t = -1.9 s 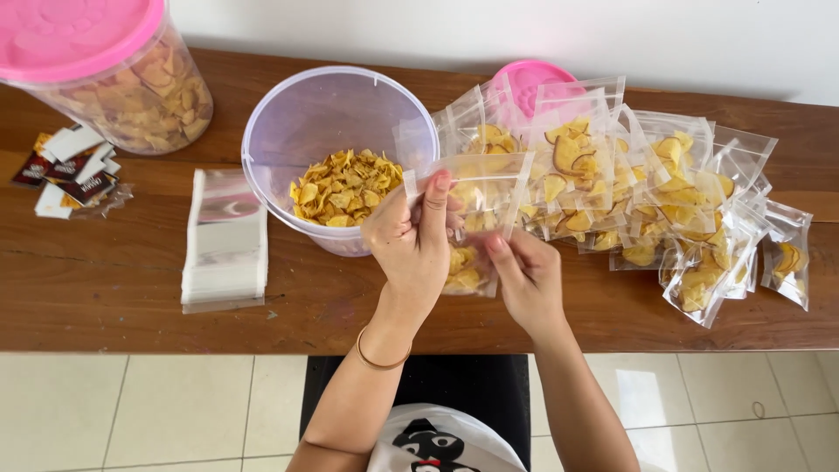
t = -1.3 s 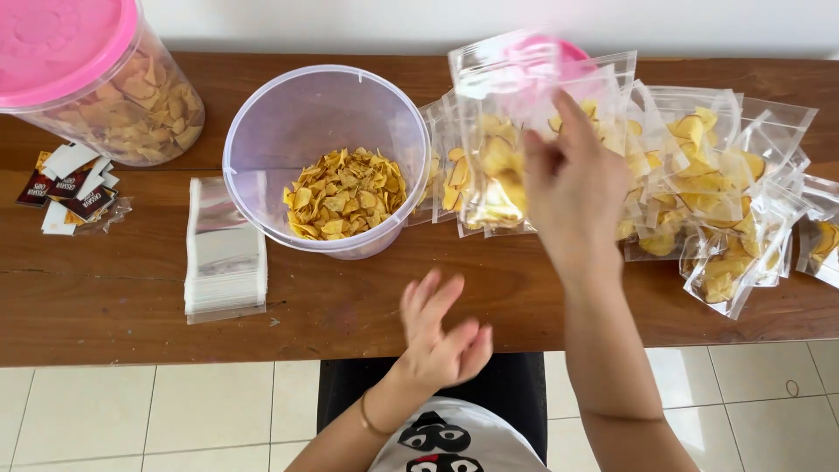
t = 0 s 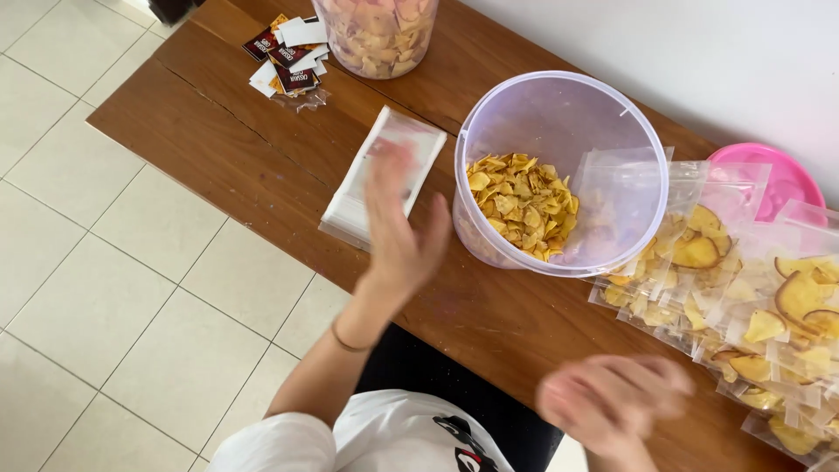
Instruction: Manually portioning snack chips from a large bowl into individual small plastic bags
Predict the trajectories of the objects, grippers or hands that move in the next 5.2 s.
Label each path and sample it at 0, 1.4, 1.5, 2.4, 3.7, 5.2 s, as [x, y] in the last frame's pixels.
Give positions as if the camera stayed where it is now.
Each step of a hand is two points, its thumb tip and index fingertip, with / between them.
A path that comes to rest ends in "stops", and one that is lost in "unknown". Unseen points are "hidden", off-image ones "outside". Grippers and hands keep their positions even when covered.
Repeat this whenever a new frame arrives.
clear zip bag: hidden hidden hidden [371, 120] [528, 388] [606, 382]
empty clear zip bag: hidden [267, 112] [271, 155] [327, 161] [367, 180] [367, 180]
left hand: [435, 193]/[412, 160] [237, 158]/[276, 125] [223, 163]/[281, 122] [284, 182]/[346, 149] [573, 379]/[518, 383] [557, 317]/[518, 307]
right hand: [581, 379]/[566, 395] [386, 216]/[379, 210] [362, 235]/[354, 227] [415, 175]/[423, 171] [546, 407]/[556, 398] [746, 437]/[632, 338]

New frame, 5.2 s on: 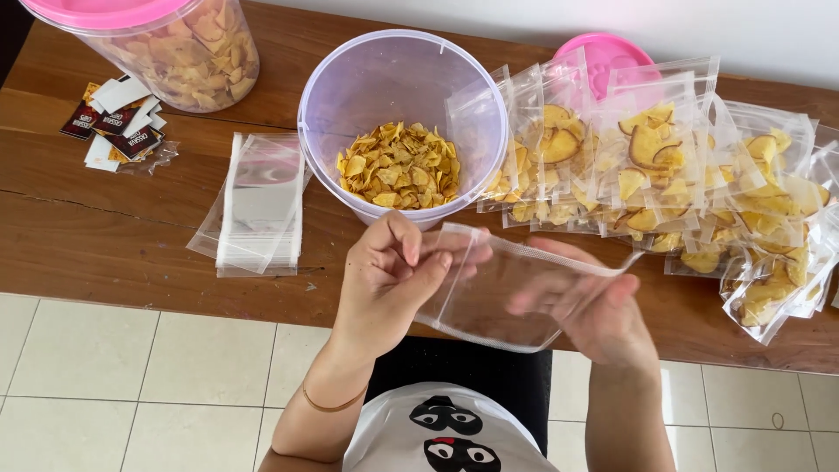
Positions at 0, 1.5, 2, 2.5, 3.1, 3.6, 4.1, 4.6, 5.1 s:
clear zip bag: [518, 291] [501, 308] [504, 313] [508, 302] [568, 117] [555, 81] [586, 35] [544, 61] [625, 73]
left hand: [449, 255]/[413, 262] [522, 336]/[485, 330] [524, 340]/[507, 336] [518, 325]/[500, 331] [562, 177]/[579, 124] [550, 145]/[561, 46] [575, 150]/[612, 77] [550, 161]/[569, 107] [598, 154]/[639, 107]
right hand: [640, 281]/[534, 243] [507, 355]/[530, 339] [504, 360]/[533, 340] [508, 343]/[537, 339] [567, 175]/[571, 136] [552, 132]/[568, 87] [574, 146]/[582, 122] [587, 136]/[636, 89] [663, 159]/[669, 142]

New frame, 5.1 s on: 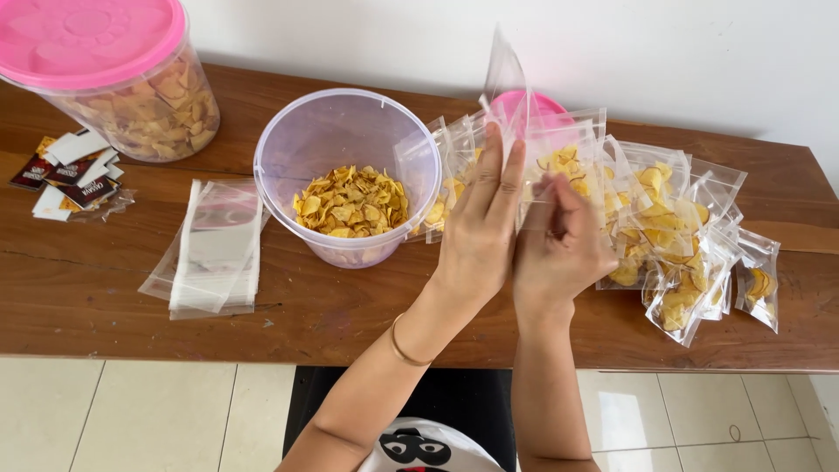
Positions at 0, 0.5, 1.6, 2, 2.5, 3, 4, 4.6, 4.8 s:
clear zip bag: [514, 118] [555, 125] [199, 262] [204, 249] [145, 259] [186, 241] [169, 198] [200, 220] [186, 231]
small yellow chip: hidden hidden hidden hidden hidden hidden [307, 148] [206, 234] [183, 248]
left hand: [503, 180]/[523, 142] [559, 218]/[573, 188] [174, 304]/[115, 207] [152, 306]/[151, 193] [65, 253]/[77, 206] [121, 229]/[150, 210] [93, 196]/[113, 159] [109, 210]/[151, 171] [97, 228]/[140, 204]
right hand: [554, 183]/[555, 169] [580, 200]/[596, 170] [303, 317]/[263, 257] [264, 308]/[256, 253] [278, 258]/[268, 244] [341, 191]/[348, 201] [321, 152]/[326, 143] [317, 153]/[271, 172] [351, 164]/[350, 170]

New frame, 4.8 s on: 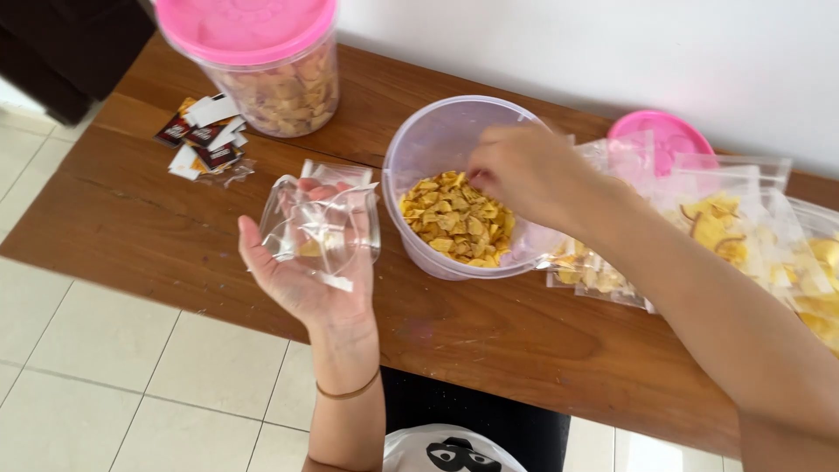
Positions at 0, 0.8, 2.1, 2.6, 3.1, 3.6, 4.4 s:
clear zip bag: [317, 229] [336, 213] [323, 214] [333, 213] [354, 199] [336, 199] [333, 206]
small yellow chip: [312, 246] [311, 225] [293, 228] [300, 224] [311, 217] [298, 219] hidden
large round yellow chip: hidden hidden hidden hidden [463, 192] [340, 202] [303, 210]
left hand: [245, 217]/[282, 197] [266, 199]/[296, 186] [254, 205]/[311, 179] [264, 198]/[319, 173] [281, 202]/[297, 175] [262, 207]/[295, 173] [256, 205]/[297, 185]
right hand: [475, 179]/[470, 183] [467, 202]/[468, 212] [471, 241]/[459, 217] [456, 248]/[460, 239] [472, 202]/[492, 216] [454, 173]/[452, 179] [475, 268]/[475, 255]

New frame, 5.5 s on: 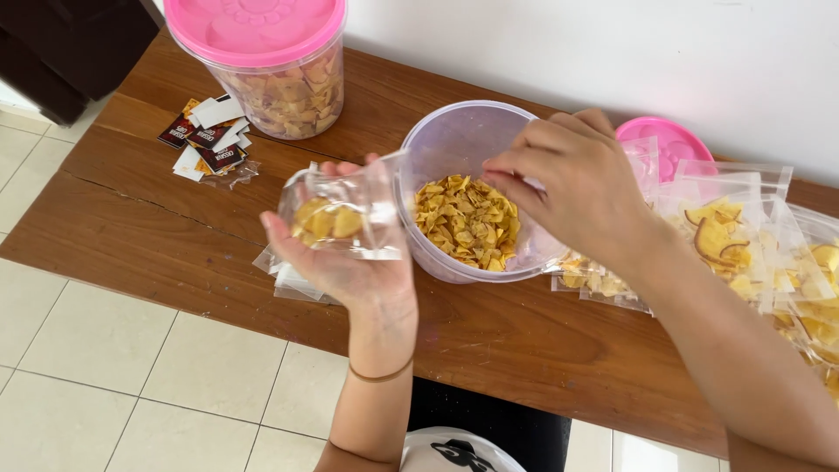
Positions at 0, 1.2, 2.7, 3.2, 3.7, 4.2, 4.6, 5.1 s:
clear zip bag: [343, 210] [357, 214] [360, 206] [373, 203] [381, 199] [349, 206] [359, 202] [361, 201]
large round yellow chip: [312, 218] [325, 218] [328, 210] [340, 206] [348, 204] hidden hidden hidden
wedge-shaped yellow chip: [346, 223] [360, 228] [365, 218] [380, 213] [376, 213] hidden hidden hidden
angular yellow chip: hidden hidden hidden [465, 192] [399, 211] hidden hidden hidden
left hand: [265, 220]/[312, 178] [281, 214]/[316, 190] [289, 205]/[321, 185] [305, 203]/[319, 181] [307, 200]/[336, 173] [271, 204]/[307, 180] [286, 197]/[320, 174] [289, 195]/[321, 172]
right hand: [483, 177]/[488, 170] [483, 265]/[496, 249] [465, 243]/[478, 271] [478, 189]/[477, 233] [444, 207]/[439, 179] [460, 226]/[481, 212] [459, 223]/[453, 203] [464, 237]/[477, 220]

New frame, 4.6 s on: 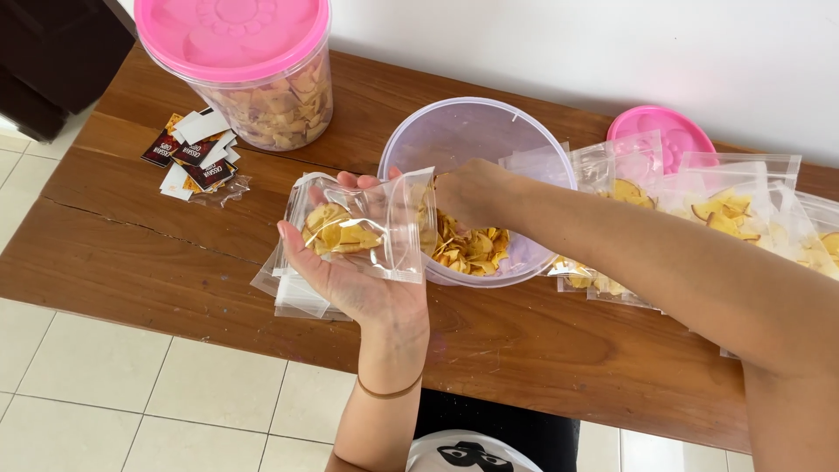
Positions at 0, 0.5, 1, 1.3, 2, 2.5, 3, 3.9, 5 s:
clear zip bag: [361, 223] [362, 222] [357, 221] [370, 224] [381, 226] [354, 218] [348, 211] [410, 223] [424, 232]
thin yellow chip: hidden hidden hidden [508, 180] [408, 234] hidden hidden hidden hidden
broad yellow chip: hidden hidden hidden hidden hidden hidden hidden [490, 200] [489, 219]
left hand: [283, 224]/[318, 196] [286, 222]/[318, 194] [285, 224]/[308, 199] [299, 229]/[312, 198] [305, 241]/[335, 204] [273, 232]/[309, 202] [276, 220]/[309, 199] [330, 246]/[339, 202] [349, 242]/[366, 199]
right hand: [461, 229]/[454, 208] [467, 242]/[480, 225] [470, 232]/[473, 230] [491, 196]/[493, 205] [488, 195]/[487, 190] [462, 219]/[429, 192] [429, 197]/[430, 194] [472, 230]/[494, 267] [500, 252]/[480, 218]

